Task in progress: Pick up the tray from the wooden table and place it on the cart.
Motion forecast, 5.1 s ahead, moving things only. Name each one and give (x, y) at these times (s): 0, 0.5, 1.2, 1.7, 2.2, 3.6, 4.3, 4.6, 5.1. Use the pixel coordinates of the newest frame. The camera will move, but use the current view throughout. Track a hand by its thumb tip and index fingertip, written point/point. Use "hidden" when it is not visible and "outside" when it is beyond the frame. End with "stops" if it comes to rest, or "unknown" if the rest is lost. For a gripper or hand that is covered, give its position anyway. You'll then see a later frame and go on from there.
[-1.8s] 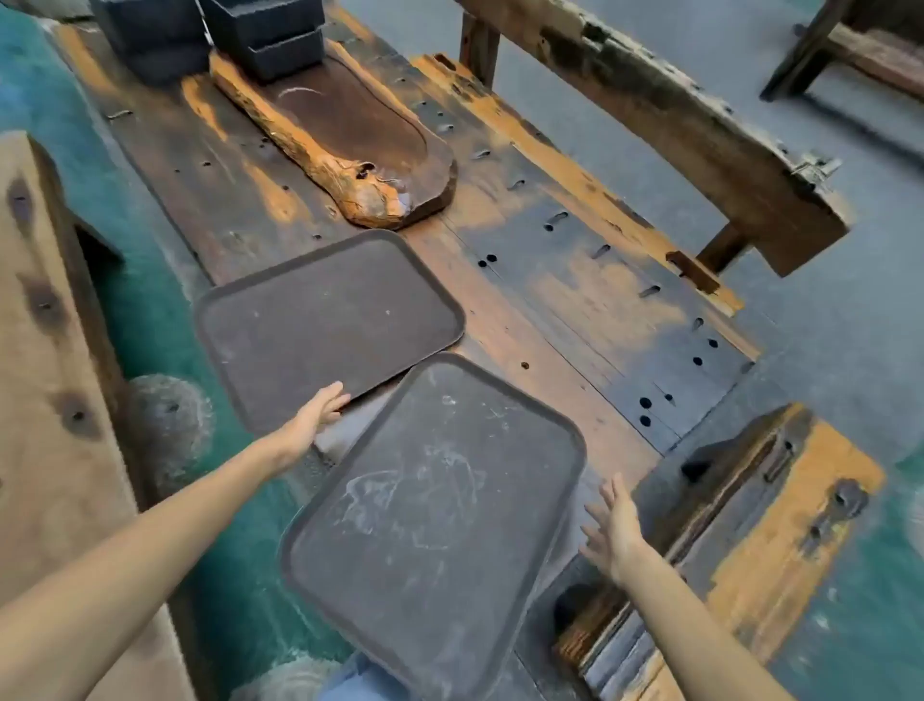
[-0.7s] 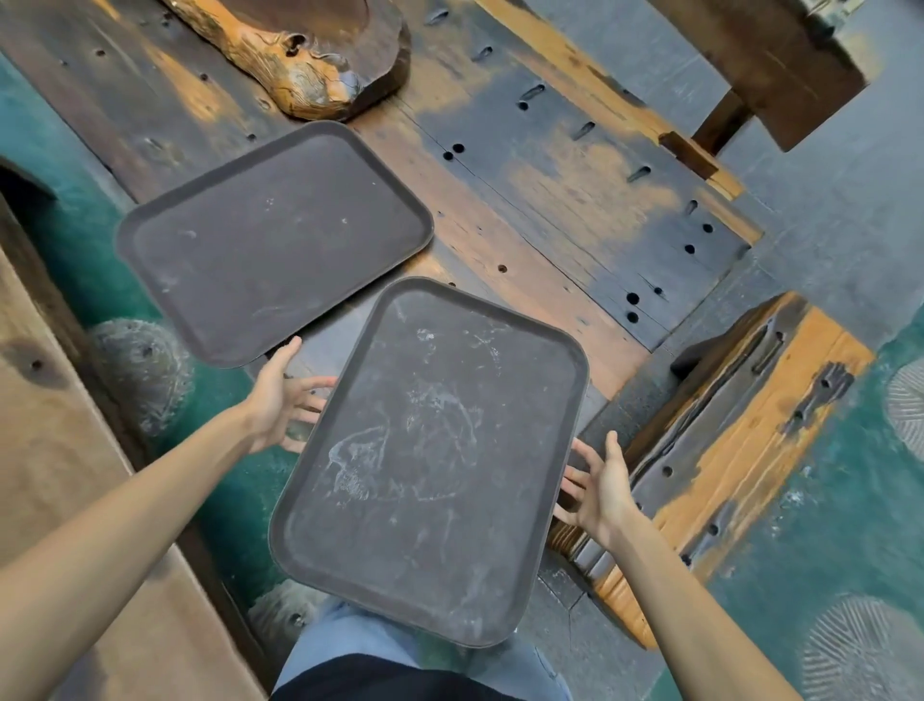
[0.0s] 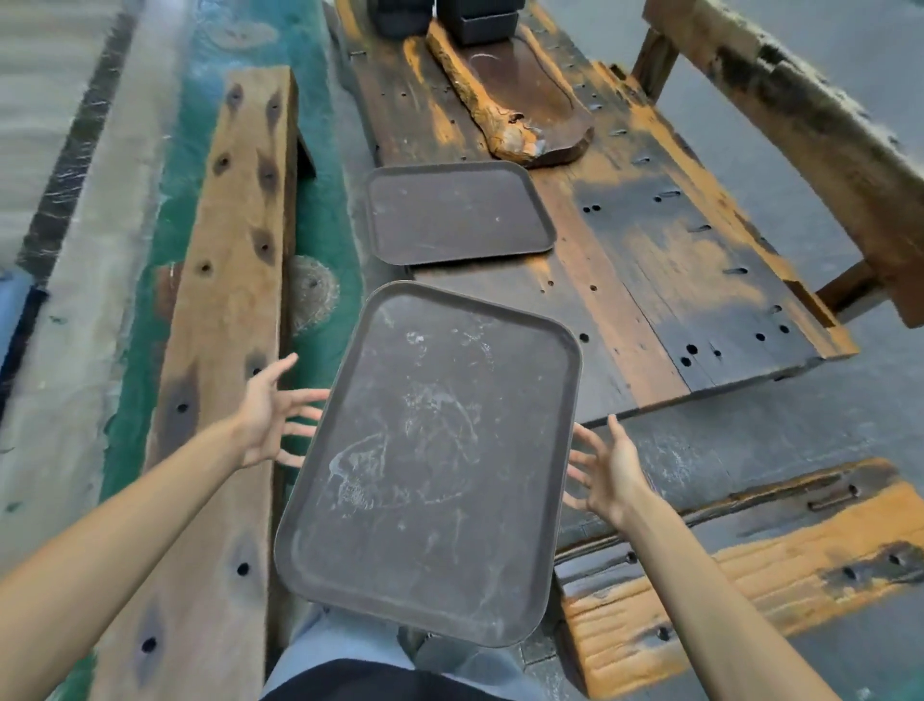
dark tray with white scuff marks: (437, 451) (225, 620) outside outside outside outside outside outside outside
left hand: (298, 362)/(335, 402) outside/(77, 618) outside unknown
right hand: (609, 419)/(563, 427) (422, 467)/(386, 488) outside outside outside outside outside outside outside

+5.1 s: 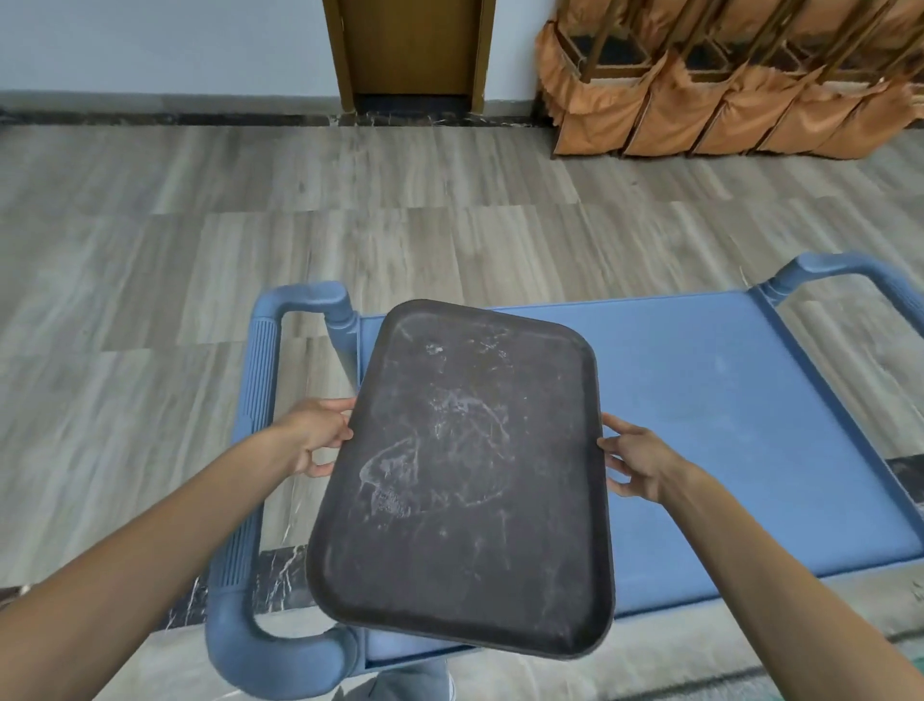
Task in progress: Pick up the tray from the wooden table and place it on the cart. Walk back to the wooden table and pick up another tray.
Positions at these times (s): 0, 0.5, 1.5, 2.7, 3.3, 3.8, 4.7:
dark tray with white scuff marks: (468, 463) (458, 460) (467, 523) hidden hidden hidden hidden
left hand: (345, 440)/(364, 405) (341, 449)/(356, 415) (393, 583)/(372, 491) outside unknown
right hand: (609, 450)/(591, 419) (593, 448)/(578, 421) (570, 564)/(585, 488) outside outside unknown

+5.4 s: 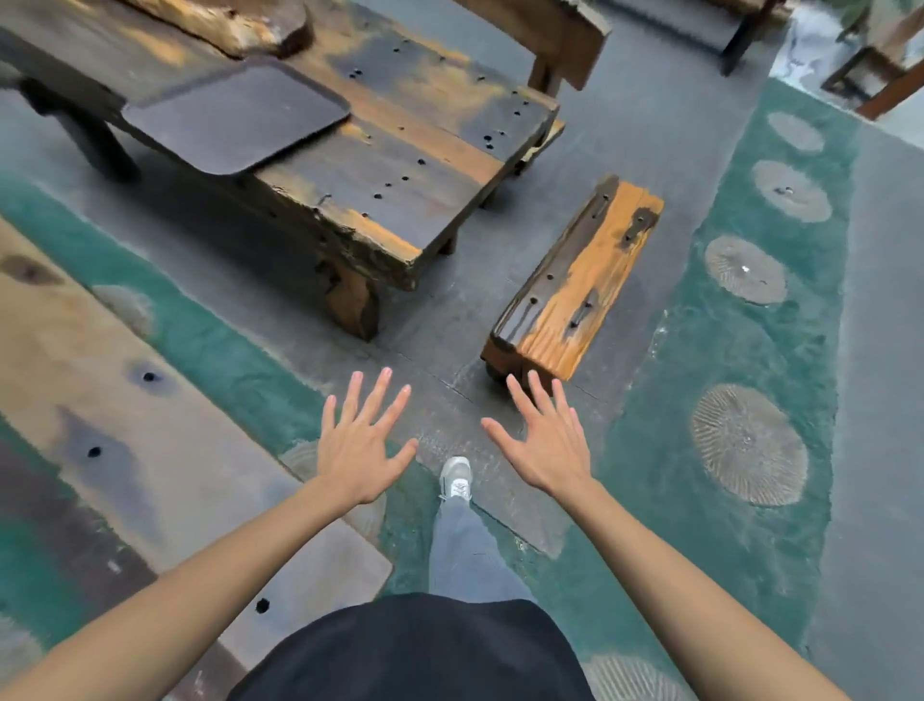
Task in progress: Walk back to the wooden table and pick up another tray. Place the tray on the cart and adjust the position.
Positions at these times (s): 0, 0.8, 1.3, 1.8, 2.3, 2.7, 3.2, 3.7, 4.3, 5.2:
plain dark brown tray: (238, 114) (238, 114) (238, 114) (238, 114) (238, 114) (245, 116) (251, 122) (270, 131) (342, 209) (438, 370)
left hand: (414, 439)/(404, 386) (338, 274)/(307, 252) (228, 191)/(206, 170) (176, 131)/(162, 113) (124, 33)/(151, 74) (158, 30)/(184, 70) (192, 35)/(210, 74) (242, 41)/(248, 78) (354, 113)/(353, 142) (529, 259)/(495, 290)
right hand: (487, 417)/(512, 375) (380, 240)/(382, 223) (288, 167)/(300, 158) (283, 112)/(301, 122) (308, 109)/(311, 131) (315, 109)/(319, 133) (318, 121)/(314, 140) (332, 143)/(320, 153) (373, 246)/(365, 259) (416, 504)/(413, 473)

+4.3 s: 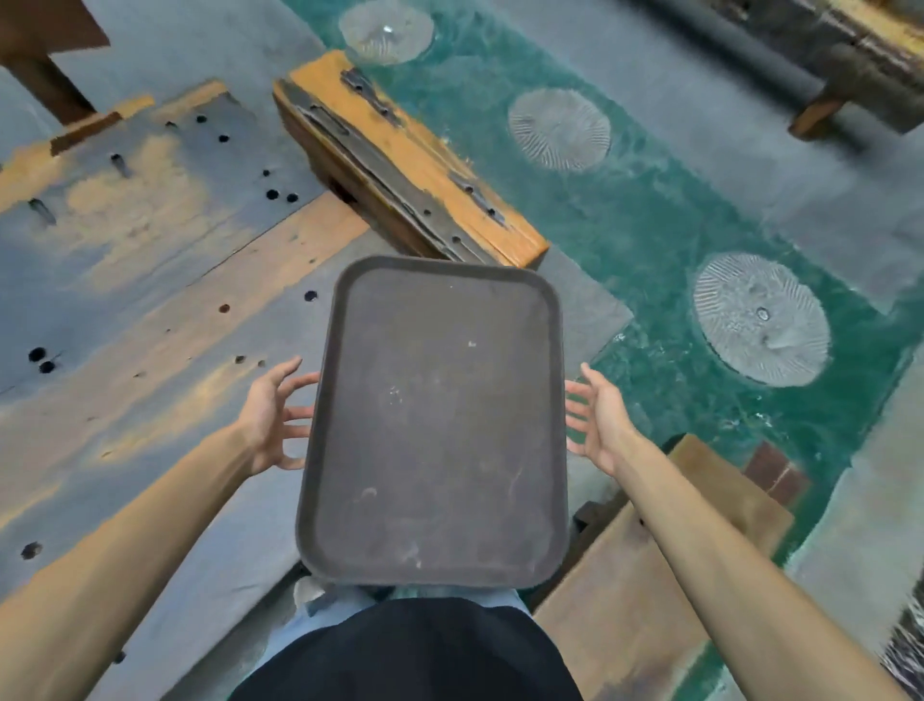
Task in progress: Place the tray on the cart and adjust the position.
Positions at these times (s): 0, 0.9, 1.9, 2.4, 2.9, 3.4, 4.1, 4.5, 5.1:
plain dark brown tray: (437, 416) (698, 333) outside outside outside outside outside outside outside
left hand: (300, 366)/(327, 383) (634, 202)/(632, 253) outside outside outside outside outside outside unknown
right hand: (577, 371)/(552, 390) (883, 365)/(827, 370) outside outside outside outside outside outside outside

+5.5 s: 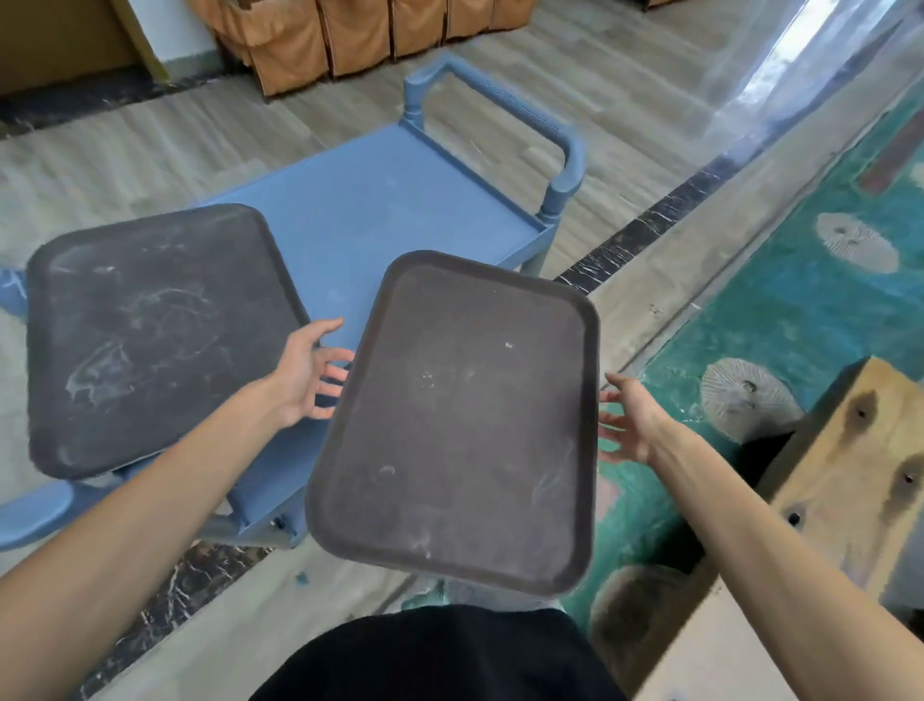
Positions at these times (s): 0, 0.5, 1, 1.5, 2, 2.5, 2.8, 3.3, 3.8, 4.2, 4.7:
plain dark brown tray: (462, 415) (440, 311) (409, 218) (415, 207) (416, 208) (417, 192) stops
left hand: (344, 327)/(359, 365) (311, 238)/(340, 280) (290, 156)/(321, 194) (306, 151)/(338, 191) (298, 153)/(338, 192) (293, 150)/(330, 172) (266, 174)/(315, 191) (111, 262)/(190, 262) outside/(20, 310) outside outside
right hand: (603, 380)/(598, 403) (558, 232)/(555, 258) (496, 138)/(493, 163) (488, 131)/(483, 152) (495, 133)/(483, 151) (505, 116)/(486, 138) (494, 131)/(471, 154) (389, 180)/(368, 212) (285, 219)/(277, 248) (279, 229)/(279, 252) (282, 223)/(280, 245)

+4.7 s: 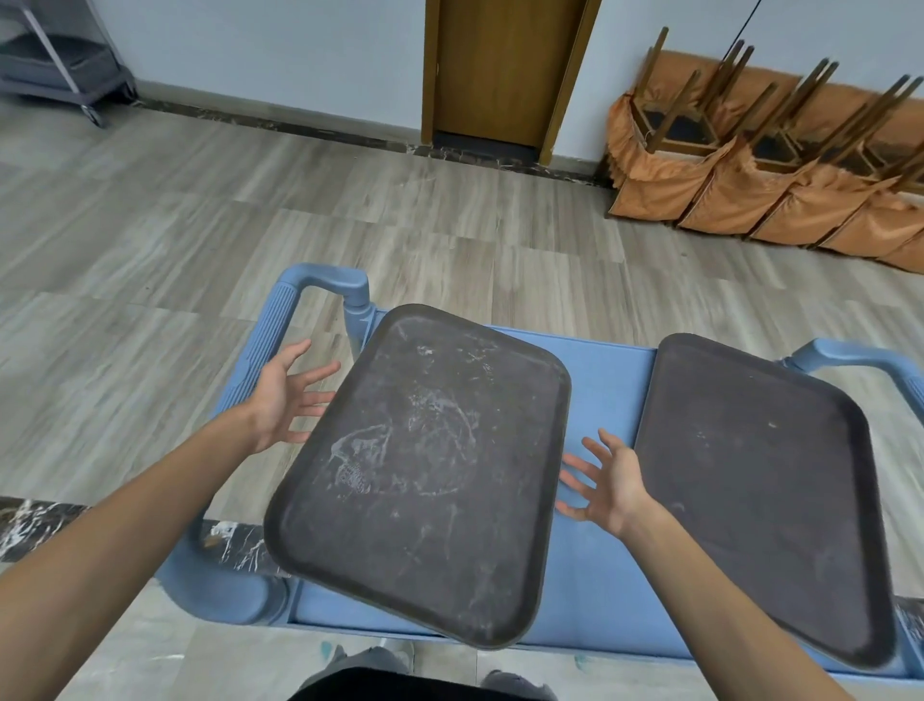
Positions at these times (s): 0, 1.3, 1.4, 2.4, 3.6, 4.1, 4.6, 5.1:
dark tray with white scuff marks: (429, 460) (454, 461) (454, 462) (454, 463) (492, 452) stops
plain dark brown tray: (762, 484) (762, 484) (762, 484) (762, 484) (746, 476) (746, 480) (722, 486) (703, 486)
left hand: (309, 341)/(347, 369) (427, 655)/(431, 602) (421, 669)/(427, 617) (406, 653)/(429, 625) (653, 403)/(648, 403) (668, 396)/(652, 405) (639, 413)/(620, 434) (635, 428)/(614, 441)
right hand: (599, 432)/(576, 440) (508, 603)/(504, 561) (475, 653)/(466, 602) (477, 662)/(438, 631) (919, 511)/(909, 501) outside/(905, 486) outside/(861, 462) (886, 474)/(829, 462)

